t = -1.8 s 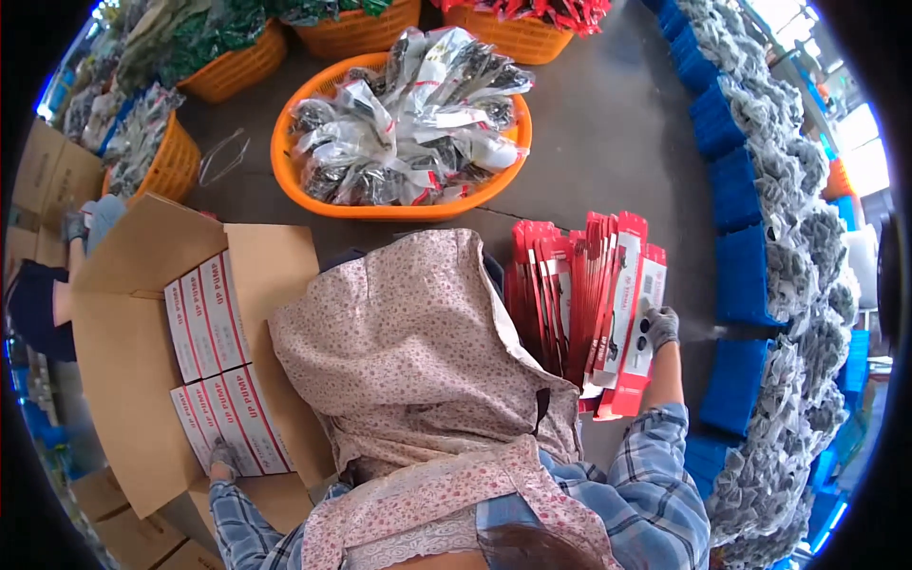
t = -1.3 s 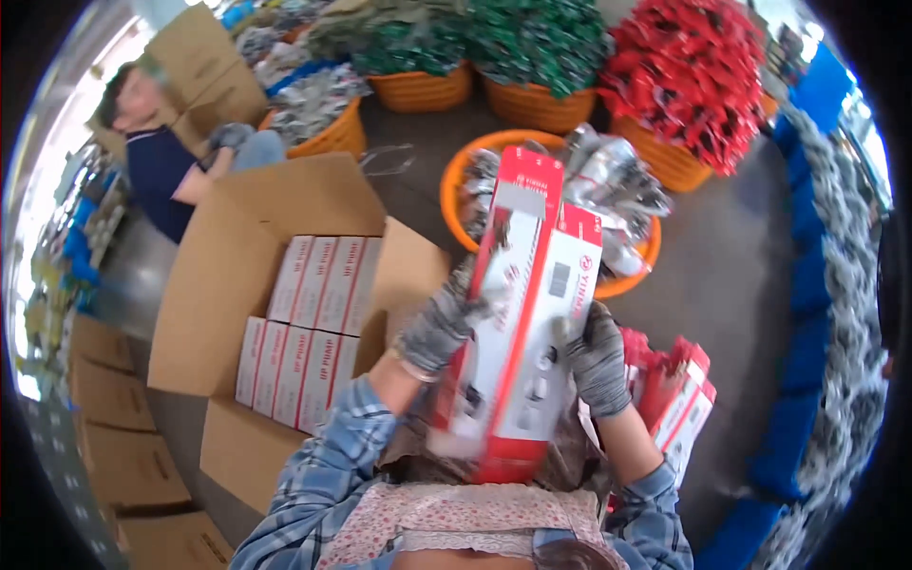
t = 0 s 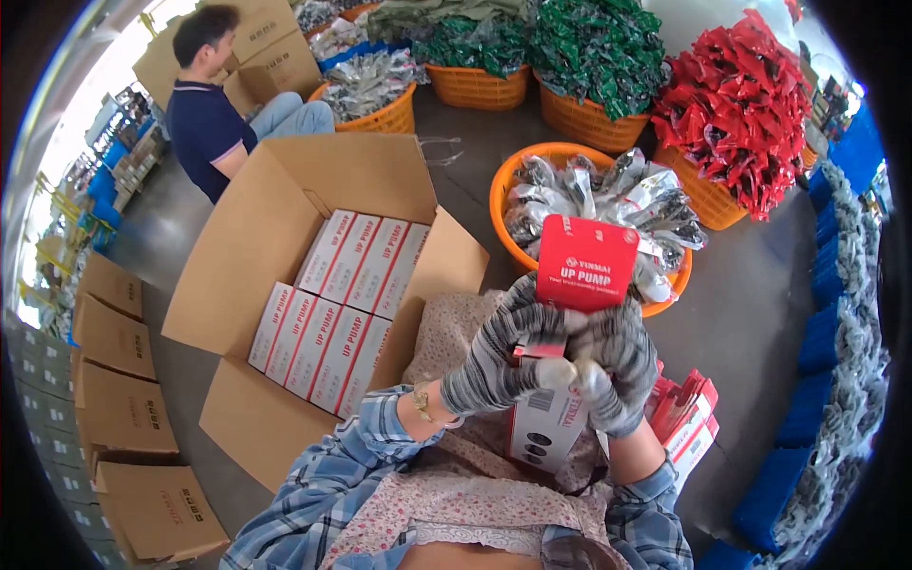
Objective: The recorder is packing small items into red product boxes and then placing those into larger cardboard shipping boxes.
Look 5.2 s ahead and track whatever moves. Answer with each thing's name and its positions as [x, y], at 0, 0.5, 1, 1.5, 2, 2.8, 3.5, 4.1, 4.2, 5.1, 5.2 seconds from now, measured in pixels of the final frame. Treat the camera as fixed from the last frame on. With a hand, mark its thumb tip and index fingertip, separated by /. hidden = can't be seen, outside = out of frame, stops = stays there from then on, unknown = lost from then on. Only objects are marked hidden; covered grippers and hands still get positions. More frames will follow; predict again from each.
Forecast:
red and white product box: [563, 370] [571, 399] [558, 415] [548, 402] [510, 340] [445, 265] [445, 244] [477, 250] [473, 257] [521, 275] [520, 258]
pump part in clear plastic bag: hidden hidden hidden hidden hidden [579, 199] [643, 172] [589, 210] [566, 218] [518, 252] hidden
left hand: [566, 384]/[574, 297] [581, 395]/[559, 345] [573, 361]/[573, 347] [550, 351]/[561, 344] [504, 273]/[502, 246] [422, 283]/[347, 239] [464, 270]/[399, 213] [502, 247]/[447, 188] [512, 255]/[453, 196] [573, 283]/[504, 201] [573, 287]/[506, 209]
right hand: [569, 395]/[576, 346] [591, 400]/[608, 355] [631, 368]/[606, 354] [604, 371]/[577, 362] [540, 366]/[548, 337] [570, 215]/[578, 218] [648, 221]/[645, 218] [676, 270]/[690, 248] [678, 260]/[690, 239] [583, 273]/[567, 234] [566, 275]/[554, 239]

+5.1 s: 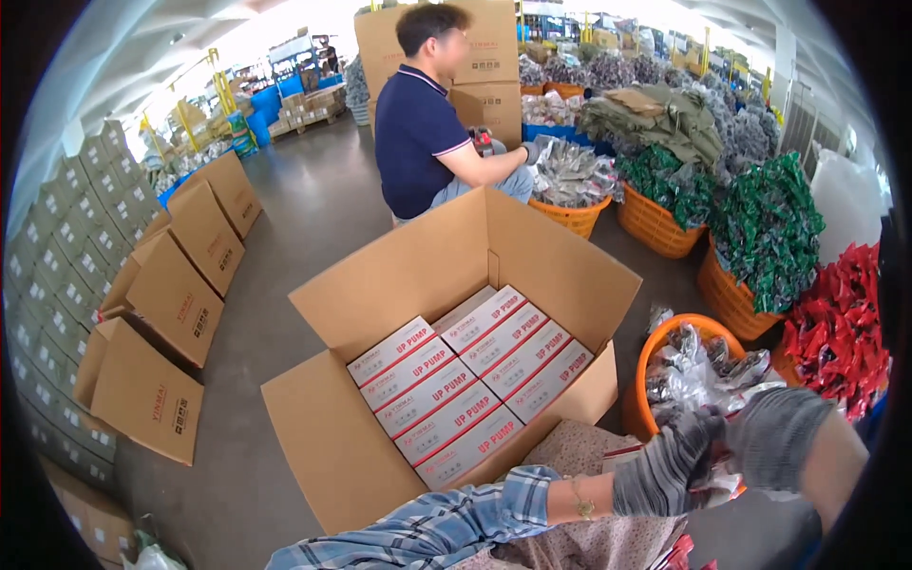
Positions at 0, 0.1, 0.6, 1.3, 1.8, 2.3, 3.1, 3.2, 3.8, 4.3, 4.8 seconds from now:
red and white product box: [684, 459] [690, 446] [696, 433] [698, 442] [684, 445] [694, 478] [683, 471] [685, 464] [684, 475] [670, 457] [561, 281]
pump part in clear plastic bag: [720, 456] hidden hidden hidden [682, 454] hidden hidden hidden hidden hidden hidden
left hand: [714, 478]/[720, 411] [713, 482]/[716, 415] [693, 481]/[698, 411] [678, 487]/[691, 414] [678, 456]/[689, 400] [666, 509]/[695, 458] [667, 496]/[688, 462] [666, 493]/[683, 461] [672, 484]/[675, 467] [633, 492]/[638, 466] [500, 342]/[498, 321]
right hand: [750, 484]/[754, 456] [743, 484]/[746, 457] [702, 476]/[702, 458] [680, 470]/[680, 460] [744, 431]/[712, 402] [699, 526]/[708, 472] [687, 501]/[709, 466] [687, 502]/[708, 466] [706, 498]/[710, 473] [665, 499]/[673, 474] [676, 493]/[710, 461]

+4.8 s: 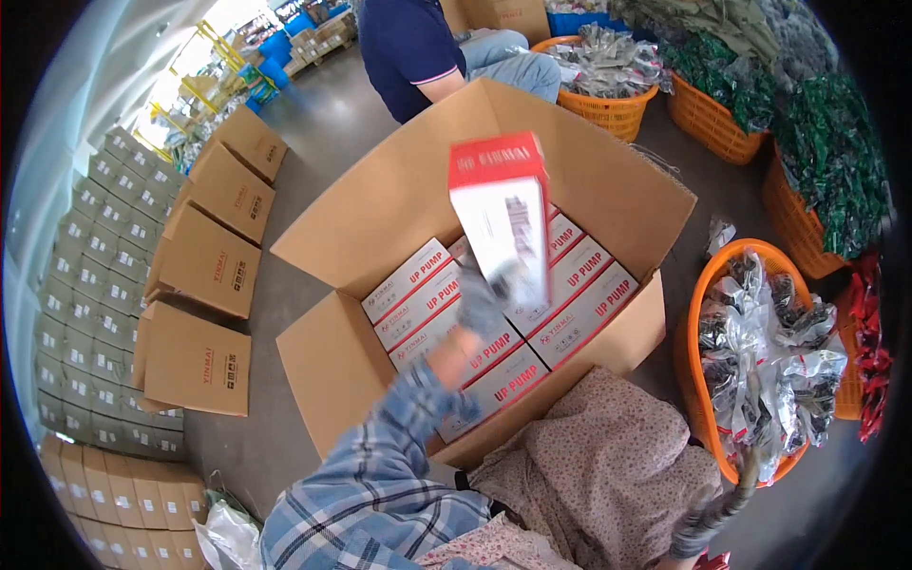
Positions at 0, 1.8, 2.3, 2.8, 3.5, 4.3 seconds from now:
red and white product box: [503, 221] [471, 215] [471, 225] stops
red and white product box: hidden hidden hidden outside [664, 512] [664, 560]
left hand: [506, 268]/[505, 239] [450, 269]/[443, 252] [490, 318]/[479, 298] [640, 462]/[661, 442] [639, 522]/[669, 469] outside/[717, 492]

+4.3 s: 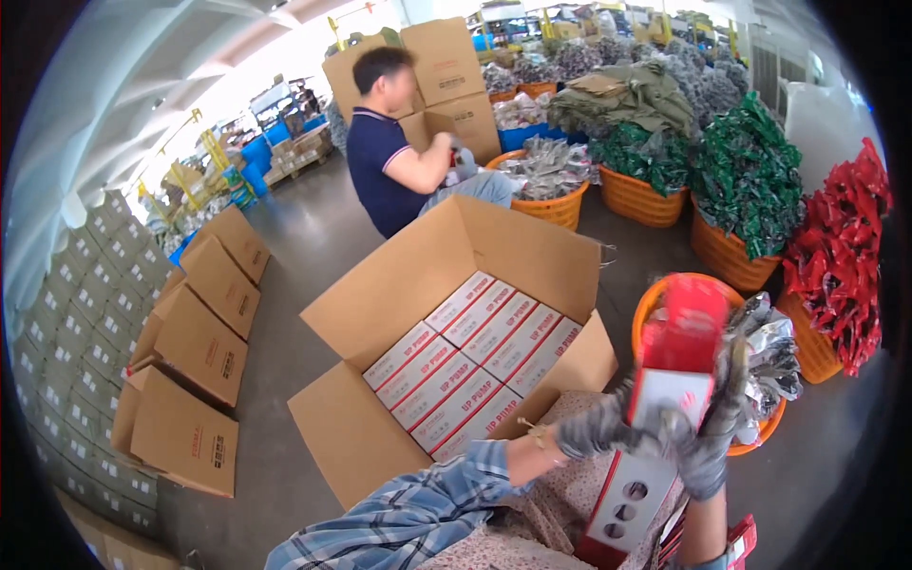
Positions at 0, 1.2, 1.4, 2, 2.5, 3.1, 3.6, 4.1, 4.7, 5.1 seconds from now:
red and white product box: [653, 435] [654, 508] [661, 506] [655, 485] [622, 416] [608, 337] [647, 337] [638, 344] [665, 350] [659, 351]
pump part in clear plastic bag: hidden hidden hidden hidden hidden [741, 357] [749, 400] [775, 394] [782, 354] [731, 343]
left hand: [653, 446]/[675, 391] [687, 465]/[696, 419] [701, 442]/[705, 406] [661, 453]/[671, 426] [640, 341]/[652, 330] [594, 345]/[568, 312] [628, 357]/[630, 313] [624, 350]/[616, 302] [683, 354]/[657, 298] [690, 379]/[660, 310]
right hand: [671, 409]/[721, 349] [720, 468]/[719, 449] [749, 449]/[736, 436] [722, 453]/[720, 433] [638, 413]/[655, 367] [711, 415]/[714, 409] [745, 447]/[746, 445] [765, 447]/[769, 435] [776, 444]/[780, 423] [815, 401]/[824, 385]

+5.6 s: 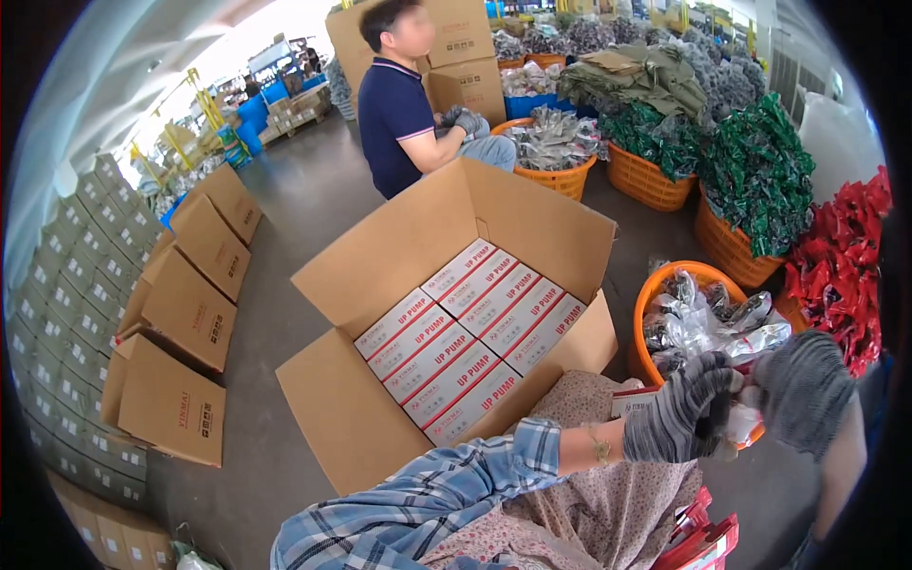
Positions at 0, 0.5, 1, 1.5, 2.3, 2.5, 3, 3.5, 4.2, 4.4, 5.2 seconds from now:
red and white product box: [677, 402] [675, 354] [684, 371] [673, 381] [643, 355] [533, 283] [519, 297] [514, 296] [515, 313] [502, 298] [548, 321]
pump part in clear plastic bag: [744, 403] [671, 345] hidden hidden hidden hidden hidden hidden hidden hidden hidden
left hand: [720, 449]/[737, 372] [664, 358]/[665, 311] [680, 380]/[682, 350] [667, 417]/[670, 365] [630, 399]/[623, 333] [533, 278]/[526, 265] [532, 297]/[507, 279] [534, 300]/[521, 290] [494, 325]/[502, 319] [472, 321]/[468, 315] [596, 346]/[592, 323]
right hand: [742, 372]/[750, 373] [717, 354]/[733, 313] [690, 382]/[719, 338] [675, 418]/[689, 381] [660, 417]/[672, 367] [729, 440]/[762, 416] outside outside outside outside outside

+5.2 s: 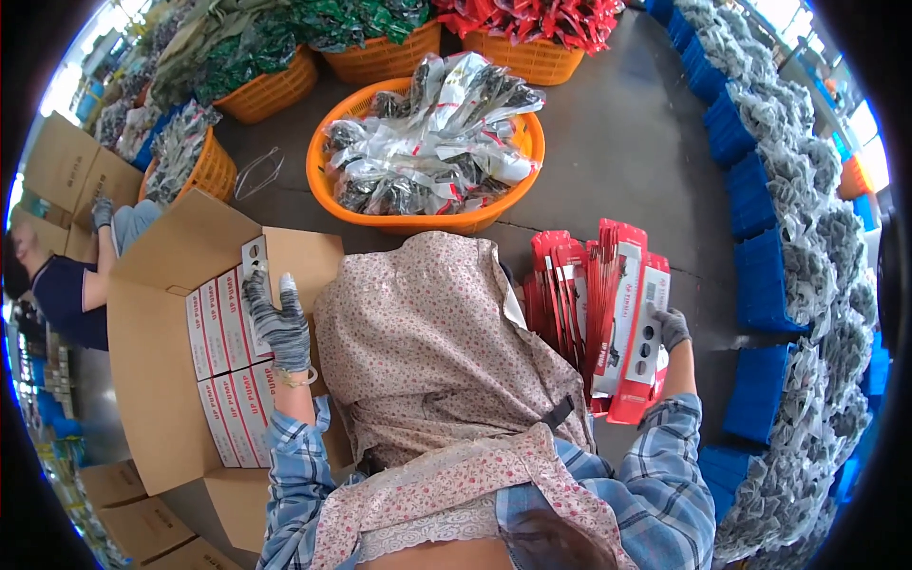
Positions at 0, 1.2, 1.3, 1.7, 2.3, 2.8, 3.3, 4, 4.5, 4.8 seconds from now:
red and white product box: [631, 325] [367, 279] [364, 290] [387, 319] [408, 368] [415, 374] [370, 317] [274, 308] [278, 308] [275, 336]
pump part in clear plastic bag: hidden hidden hidden hidden hidden hidden hidden [412, 130] [448, 146] [487, 188]
left hand: [280, 282]/[261, 271] [424, 351]/[354, 249] [405, 343]/[335, 242] [376, 313]/[338, 245] [389, 339]/[336, 308] [381, 322]/[377, 309] [310, 266]/[324, 244] [202, 317]/[189, 284] [212, 291]/[209, 266] [208, 336]/[197, 297]
right hand: [651, 307]/[655, 309] [295, 320]/[308, 288] [266, 311]/[278, 280] [375, 302]/[363, 261] [390, 349]/[386, 291] [431, 303]/[403, 289] [395, 323]/[370, 284] [352, 222]/[342, 190] [469, 162]/[468, 146] [513, 228]/[512, 219]

